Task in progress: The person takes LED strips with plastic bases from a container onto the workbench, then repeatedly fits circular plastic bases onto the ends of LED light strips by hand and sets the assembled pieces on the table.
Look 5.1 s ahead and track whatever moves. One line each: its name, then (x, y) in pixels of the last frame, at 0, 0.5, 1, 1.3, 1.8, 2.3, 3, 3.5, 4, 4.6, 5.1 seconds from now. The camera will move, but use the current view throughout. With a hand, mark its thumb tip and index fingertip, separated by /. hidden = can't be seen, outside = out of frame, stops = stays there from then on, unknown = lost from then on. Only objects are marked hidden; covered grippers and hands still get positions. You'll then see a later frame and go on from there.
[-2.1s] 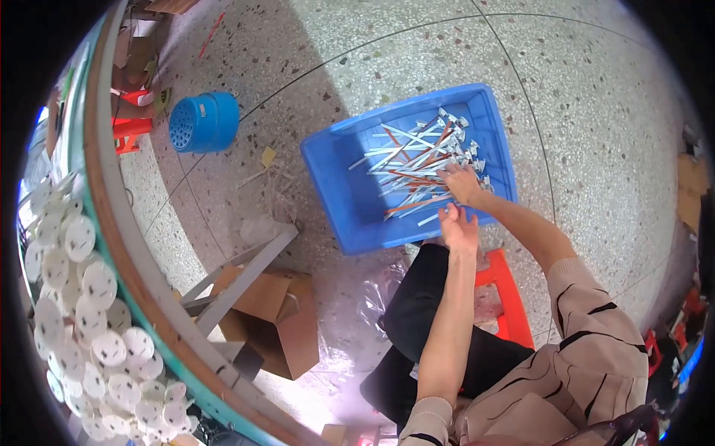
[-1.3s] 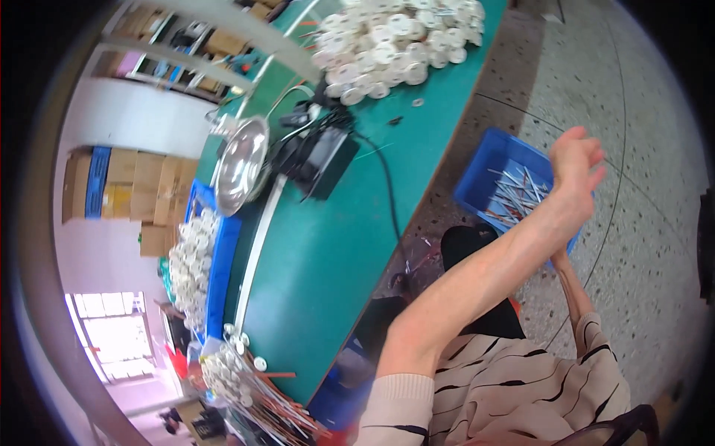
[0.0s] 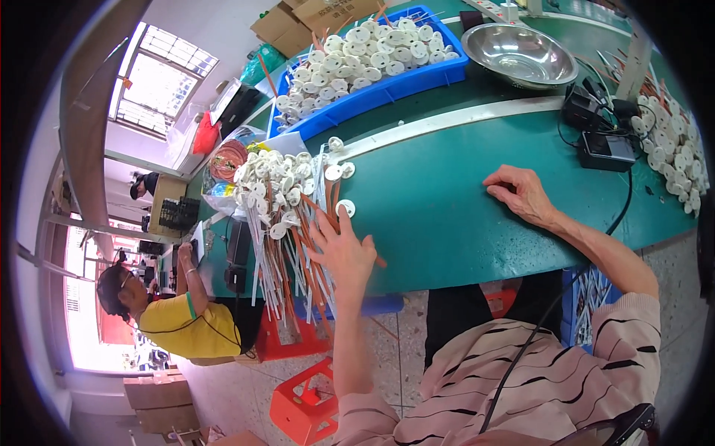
LED strip with round white base: hidden hidden hidden (323, 191) (407, 137) (483, 77) (498, 86) (496, 91) (493, 88) (491, 89) (486, 92)
left hand: (365, 241)/(338, 210) (324, 250)/(281, 225) (429, 230)/(432, 212) (449, 236)/(456, 222) (473, 195)/(479, 186) (486, 170)/(458, 137) (480, 162)/(474, 143) (473, 159)/(475, 141) (477, 163)/(477, 143) (477, 163)/(472, 142) (474, 163)/(470, 145)
right hand: (492, 190)/(489, 185) (494, 187)/(491, 182) (351, 172)/(334, 153) (335, 175)/(329, 171) (450, 137)/(450, 137) (478, 129)/(475, 130) (477, 136)/(479, 135) (477, 133)/(474, 129) (481, 134)/(476, 129) (481, 142)/(478, 139) (479, 152)/(476, 149)

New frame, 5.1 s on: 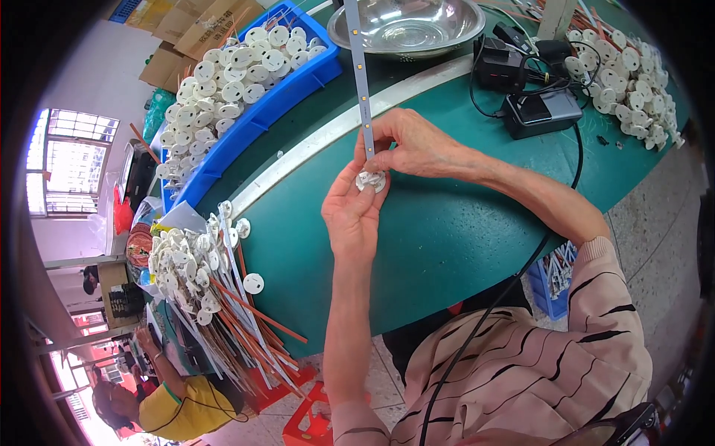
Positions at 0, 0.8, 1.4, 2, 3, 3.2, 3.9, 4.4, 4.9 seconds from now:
LED strip with round white base: (362, 85) (362, 91) (372, 98) (345, 106) (344, 105) (332, 97) (422, 183) (361, 92) (429, 159)
left hand: (370, 181)/(362, 157) (374, 180)/(366, 157) (378, 178)/(369, 158) (377, 182)/(366, 155) (374, 183)/(356, 158) (376, 183)/(354, 157) (336, 182)/(316, 162) (333, 182)/(318, 162) (341, 176)/(329, 159)
right hand: (371, 168)/(367, 164) (371, 173)/(368, 170) (375, 173)/(372, 172) (373, 173)/(371, 170) (368, 170)/(371, 168) (368, 170)/(369, 168) (402, 116)/(389, 111) (420, 142)/(418, 132) (382, 180)/(387, 159)

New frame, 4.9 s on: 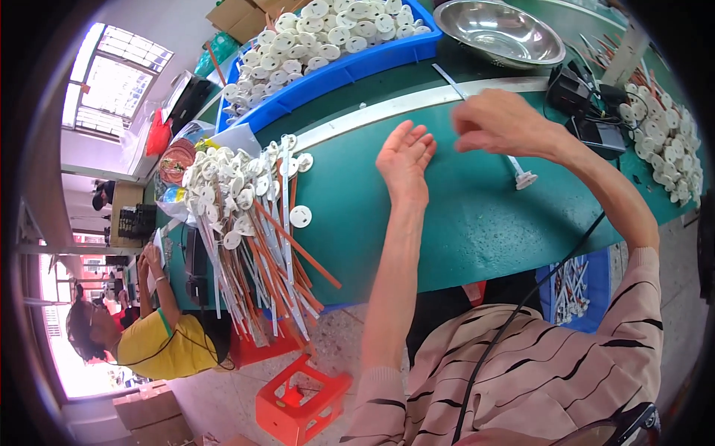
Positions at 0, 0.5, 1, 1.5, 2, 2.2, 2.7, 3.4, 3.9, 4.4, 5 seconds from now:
LED strip with round white base: hidden hidden (297, 187) (388, 75) (431, 39) (443, 45) (438, 43) (432, 50) (448, 58) (447, 63) (445, 73)
left hand: (420, 139)/(410, 123) (441, 144)/(430, 124) (433, 142)/(434, 128) (439, 153)/(428, 126) (444, 148)/(440, 122) (442, 149)/(430, 123) (421, 137)/(427, 118) (431, 137)/(434, 125) (448, 145)/(442, 136) (462, 148)/(450, 130) (465, 157)/(452, 137)
right hand: (463, 149)/(470, 134) (296, 181)/(289, 177) (316, 165)/(319, 163) (426, 108)/(424, 109) (437, 70)/(435, 81) (437, 83)/(435, 85) (433, 92)/(440, 87) (431, 103)/(437, 99) (446, 118)/(447, 121) (451, 133)/(452, 133) (456, 141)/(454, 141)

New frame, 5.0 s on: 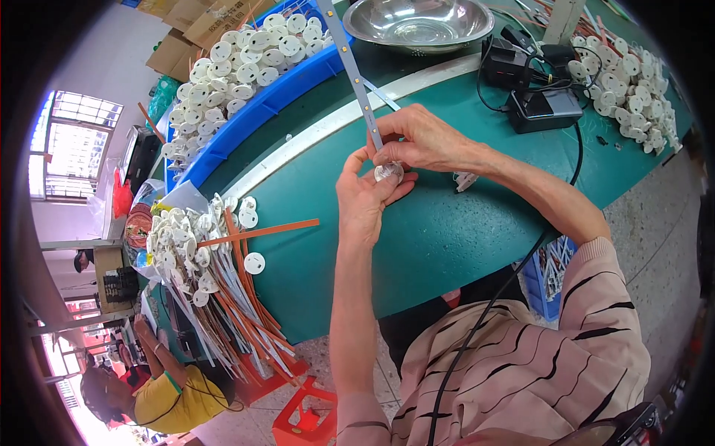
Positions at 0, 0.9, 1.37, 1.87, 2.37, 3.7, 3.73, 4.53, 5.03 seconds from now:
LED strip with round white base: (357, 84) (365, 84) (382, 88) (368, 93) (355, 92) (420, 115) stops
orange-backed LED strip: (258, 233) (258, 233) (258, 233) (258, 233) (258, 233) (238, 238) (238, 237) (261, 282) (261, 282)
left hand: (398, 169)/(382, 149) (399, 171)/(385, 152) (399, 173)/(386, 152) (398, 176)/(385, 150) (395, 178)/(382, 145) (380, 170)/(372, 147) (386, 166)/(376, 145) (387, 198)/(378, 172) (174, 305)/(162, 310)
right hand: (382, 156)/(380, 156) (383, 160)/(383, 158) (385, 163)/(390, 162) (386, 165)/(386, 162) (384, 164)/(382, 161) (287, 230)/(280, 218) (286, 234)/(279, 221) (283, 239)/(279, 226) (268, 266)/(278, 259)

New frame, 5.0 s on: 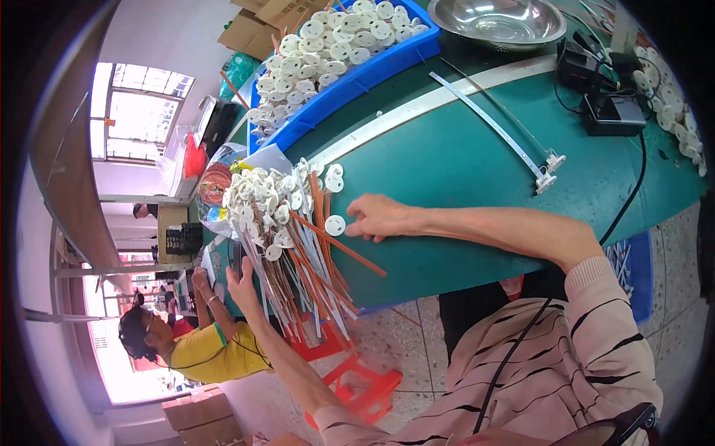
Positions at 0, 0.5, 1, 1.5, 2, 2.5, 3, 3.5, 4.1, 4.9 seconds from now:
LED strip with round white base: (495, 126) (495, 126) (495, 126) (495, 126) (495, 126) (495, 126) (495, 126) (495, 126) (495, 126) (517, 134)
LED strip with round white base: (502, 108) (502, 108) (502, 108) (502, 108) (502, 108) (502, 108) (502, 108) (502, 108) (502, 108) (528, 129)
bundle of LED strips with white bases: (284, 239) (284, 239) (309, 229) (321, 222) (316, 224) (323, 218) stops
orange-backed LED strip: (337, 244) (336, 247) (341, 254) (354, 271) (352, 283) (358, 280) (372, 251) stops
left hand: (242, 258)/(227, 262) (266, 244)/(256, 238) (298, 240)/(279, 223) (314, 237)/(278, 217) (260, 268)/(254, 277) (274, 231)/(276, 230) outside/(558, 404) outside/(596, 418) (412, 290)/(434, 218) (488, 249)/(487, 227)
right hand: (347, 230)/(356, 226) (347, 256)/(353, 250) (352, 266)/(353, 258) (362, 272)/(363, 258) (358, 277)/(354, 257) (362, 269)/(367, 262) (397, 265)/(400, 265) (407, 253)/(404, 258) (425, 251)/(426, 240) (537, 195)/(538, 167)

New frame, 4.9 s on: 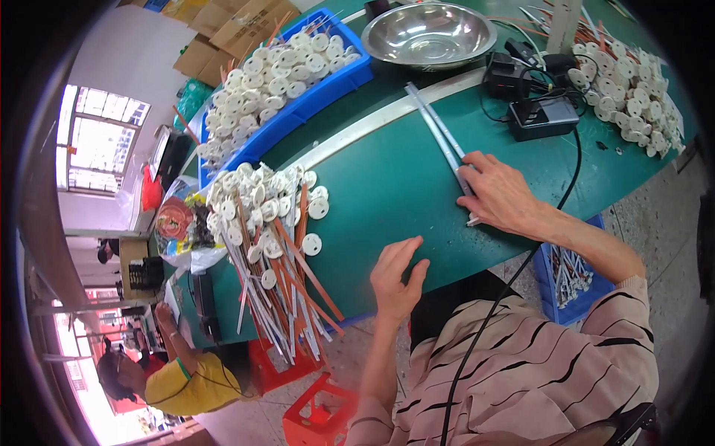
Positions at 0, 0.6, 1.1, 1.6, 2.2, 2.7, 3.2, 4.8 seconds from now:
LED strip with round white base: hidden hidden hidden hidden (232, 256) (184, 131) (359, 74) (387, 95)
left hand: (424, 260)/(419, 241) (425, 261)/(420, 242) (423, 258)/(421, 241) (420, 263)/(419, 255) (418, 268)/(415, 259) (415, 256)/(415, 240) (394, 182)/(367, 152) (429, 186)/(413, 156)
right hand: (468, 205)/(467, 179) (312, 210)/(303, 195) (246, 233)/(240, 229) (249, 268)/(247, 264) (245, 272)/(241, 268) (193, 167)/(193, 166) (364, 105)/(354, 103) (410, 151)/(415, 154)

